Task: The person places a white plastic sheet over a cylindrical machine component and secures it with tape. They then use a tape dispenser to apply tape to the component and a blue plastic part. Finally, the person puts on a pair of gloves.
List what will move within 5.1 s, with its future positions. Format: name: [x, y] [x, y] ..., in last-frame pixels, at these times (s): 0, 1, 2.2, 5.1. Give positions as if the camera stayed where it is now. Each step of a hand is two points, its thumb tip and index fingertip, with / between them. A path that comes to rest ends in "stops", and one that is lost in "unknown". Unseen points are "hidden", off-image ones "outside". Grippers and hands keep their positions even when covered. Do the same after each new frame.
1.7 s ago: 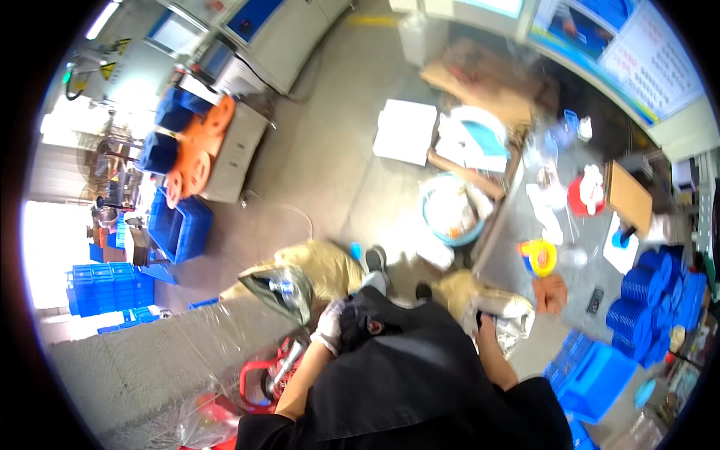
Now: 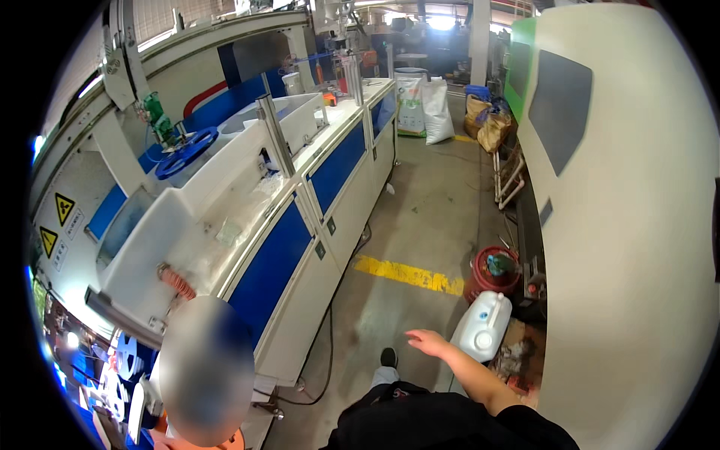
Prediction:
striped work glove: hidden [356, 225] [346, 122] [353, 97]
left hand: [299, 402]/[298, 403] [370, 198]/[365, 203] [344, 101]/[340, 112] unknown
right hand: [410, 343]/[409, 335] [451, 191]/[451, 193] [351, 84]/[352, 92] unknown

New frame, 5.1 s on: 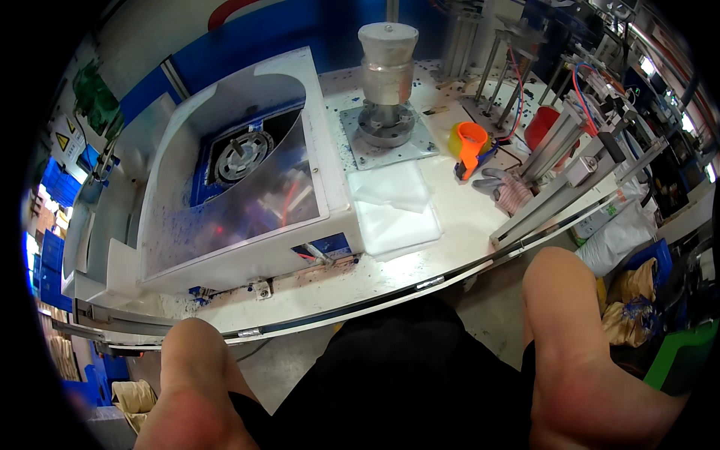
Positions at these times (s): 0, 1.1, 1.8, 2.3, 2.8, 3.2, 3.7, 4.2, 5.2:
small utility blade: hidden hidden hidden hidden hidden [457, 84] [421, 71] [390, 70] [365, 39]

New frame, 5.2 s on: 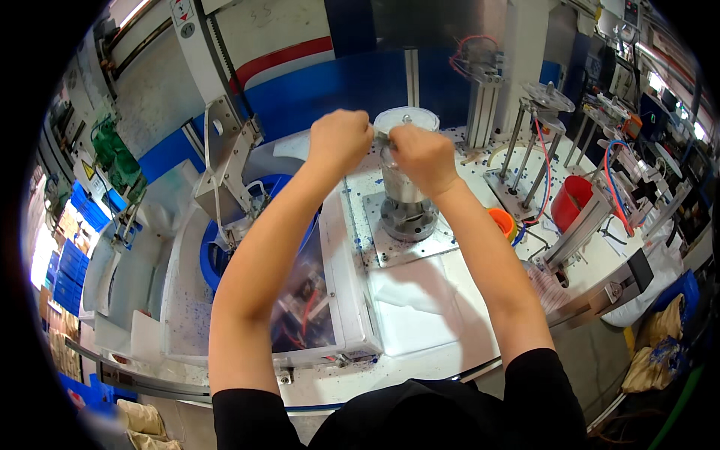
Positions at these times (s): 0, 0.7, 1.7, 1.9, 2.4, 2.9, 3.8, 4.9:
clean white plastic sheet: [416, 307] [416, 307] [416, 307] [416, 307] [416, 307] [410, 306] [421, 199] [406, 143]
worn translucent plastic cover: [406, 124] [428, 130] [454, 293] [465, 275] stops
white zip tie loop: [456, 215] [456, 215] [456, 215] [456, 215] [456, 215] [456, 215] hidden [447, 228]
small utility blade: [382, 137] hidden [477, 307] [478, 294] [466, 288] [468, 293] [472, 303] [472, 303]
left hand: [367, 126]/[359, 131] [404, 84]/[402, 92] [423, 271]/[426, 257] [431, 289]/[447, 260] [430, 365]/[430, 354] [420, 336]/[417, 333] [406, 157]/[403, 130] [409, 118]/[417, 107]
right hand: [396, 140]/[399, 140] [456, 130]/[461, 130] [472, 309]/[476, 304] [486, 300]/[490, 289] [469, 298]/[474, 288] [455, 319]/[462, 298] [455, 128]/[452, 135] [437, 213]/[445, 209]

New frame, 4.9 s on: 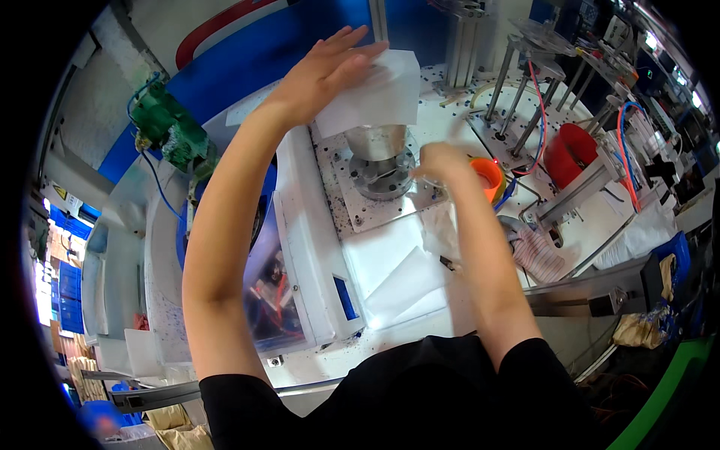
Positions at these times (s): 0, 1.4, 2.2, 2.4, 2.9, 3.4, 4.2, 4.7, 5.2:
white zip tie loop: [428, 186] [428, 72] [382, 87] [384, 87] [382, 87] [379, 88] [379, 90] [382, 96] [382, 97]
left hand: [367, 66]/[380, 49] [404, 58]/[413, 60] [335, 59]/[333, 57] [338, 57]/[338, 53] [342, 60]/[338, 61] [345, 68]/[351, 53] [352, 73]/[341, 50] [354, 50]/[355, 56] [356, 55]/[356, 60]
right hand: [417, 164]/[426, 159] [508, 78]/[512, 73] [395, 49]/[388, 45] [396, 49]/[388, 46] [394, 54]/[393, 53] [403, 82]/[394, 58] [406, 101]/[392, 75] [416, 39]/[401, 41] [388, 51]/[392, 63]

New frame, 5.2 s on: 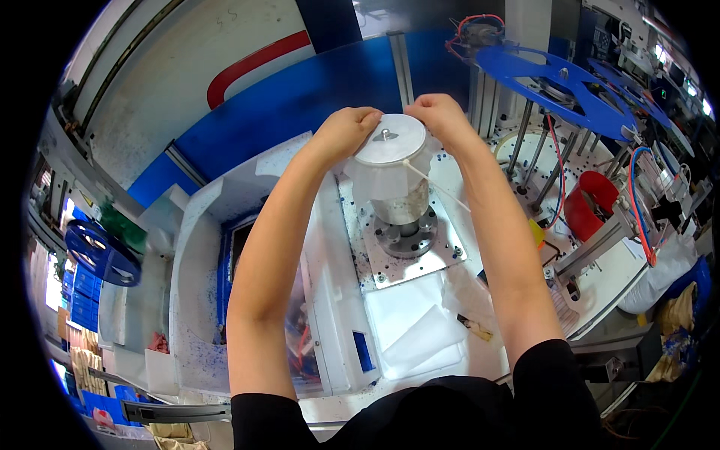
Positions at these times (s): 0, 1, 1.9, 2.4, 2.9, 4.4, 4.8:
orange and blue tape dispenser: [536, 237] [518, 257] [450, 448] outside outside outside outside
left hand: [378, 116]/[379, 119] [305, 98]/[312, 94] [427, 442]/[449, 381] [459, 446]/[433, 426] outside outside outside
right hand: [409, 110]/[414, 121] [517, 243]/[536, 243] [483, 362]/[459, 346] [552, 440]/[513, 414] outside/[507, 425] outside outside/[514, 431]

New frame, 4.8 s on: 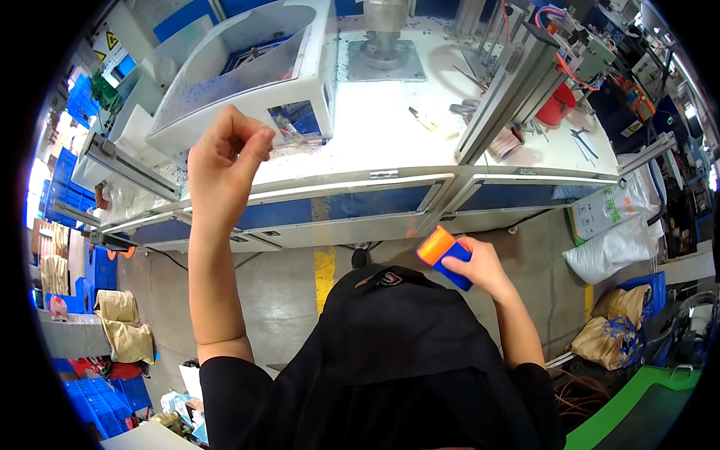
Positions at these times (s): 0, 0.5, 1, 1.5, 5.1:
orange and blue tape dispenser: [446, 256] [434, 249] [412, 73] [438, 87] [438, 87]
strip of clear tape: [343, 197] [464, 274] [332, 116] [339, 77] [309, 103]
left hand: [275, 138]/[267, 144] [430, 221]/[426, 220] [329, 112]/[319, 99] [332, 88]/[320, 74] [99, 239]/[54, 225]
right hand: [442, 264]/[451, 249] [422, 249]/[443, 241] [397, 87]/[423, 81] [379, 118]/[362, 82] [241, 92]/[200, 155]

